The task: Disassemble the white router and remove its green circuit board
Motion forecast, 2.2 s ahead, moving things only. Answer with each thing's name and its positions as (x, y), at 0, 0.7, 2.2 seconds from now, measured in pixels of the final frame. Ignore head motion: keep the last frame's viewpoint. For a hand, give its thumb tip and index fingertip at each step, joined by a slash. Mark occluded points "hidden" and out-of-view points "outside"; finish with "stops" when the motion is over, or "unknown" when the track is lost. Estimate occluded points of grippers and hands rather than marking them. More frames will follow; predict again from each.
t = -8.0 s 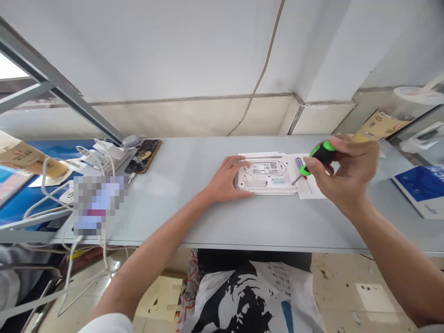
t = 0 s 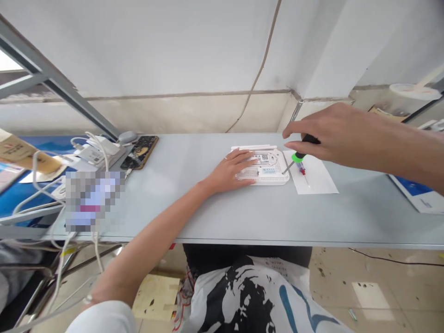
green and black screwdriver: (300, 153) (304, 131) (295, 149)
right hand: (288, 148)/(288, 145) (311, 124)/(301, 124) (304, 147)/(310, 117)

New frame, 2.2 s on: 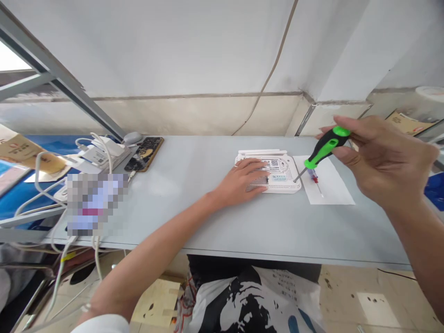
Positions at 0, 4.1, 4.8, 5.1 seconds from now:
green and black screwdriver: (319, 155) (321, 161) (317, 159) (327, 142)
left hand: (265, 189)/(271, 177) (265, 187)/(268, 167) stops
right hand: (329, 154)/(342, 120) (320, 164)/(356, 145) (308, 157)/(334, 143) (377, 79)/(364, 95)

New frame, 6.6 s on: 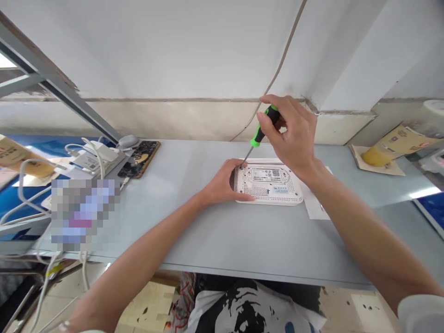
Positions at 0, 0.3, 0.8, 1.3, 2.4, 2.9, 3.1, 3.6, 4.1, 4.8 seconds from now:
green and black screwdriver: (259, 137) (255, 141) (246, 145) (247, 141) (248, 144) (254, 142) (252, 142) (245, 139) stops
left hand: (254, 200)/(248, 166) (253, 199)/(248, 165) (256, 199)/(248, 164) (257, 198)/(249, 163) (258, 201)/(252, 166) (258, 198)/(251, 164) (257, 197)/(251, 163) (256, 194)/(249, 161) (246, 162)/(247, 161) (250, 159)/(245, 161)
right hand: (261, 116)/(255, 105) (251, 124)/(246, 112) (243, 131)/(240, 125) (247, 132)/(232, 123) (248, 136)/(229, 121) (241, 135)/(231, 118) (240, 127)/(241, 121) (241, 124)/(238, 114) (248, 132)/(233, 120) (235, 125)/(226, 121)

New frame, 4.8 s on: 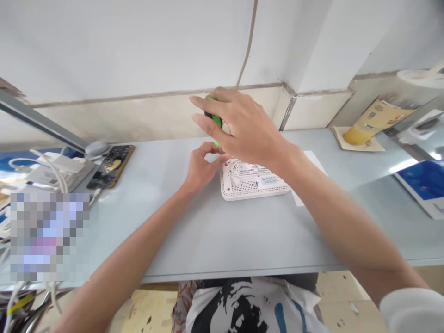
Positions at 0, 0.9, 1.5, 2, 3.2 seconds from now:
left hand: (228, 155)/(224, 158) (220, 153)/(222, 154) (231, 159)/(228, 160) (233, 170)/(229, 163) (228, 166)/(229, 163)
right hand: (195, 117)/(188, 114) (205, 115)/(200, 112) (206, 120)/(204, 121) (203, 133)/(203, 133) (205, 120)/(203, 124)

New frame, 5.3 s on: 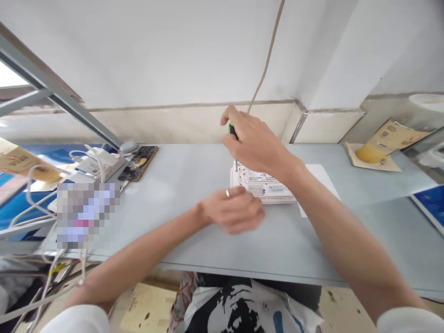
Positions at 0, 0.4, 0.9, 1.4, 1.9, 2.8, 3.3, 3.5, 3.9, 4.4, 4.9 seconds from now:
white router: (263, 183) (263, 183) (263, 183) (263, 183) (256, 180) (242, 170) stops
green and black screwdriver: (234, 141) (217, 153) (228, 149) (235, 141) (317, 180) (296, 174) stops
small purple and red screwdriver: hidden hidden hidden (302, 187) (302, 187) (302, 187) (277, 171) (276, 173) (275, 175) (272, 184) hidden
right hand: (232, 134)/(222, 127) (230, 147)/(213, 136) (226, 132)/(218, 127) (252, 109)/(244, 105) (311, 161)/(308, 157) (292, 159)/(289, 162) (288, 159)/(288, 154) (286, 163)/(286, 156) (286, 169)/(287, 161) (284, 181)/(281, 173) unknown

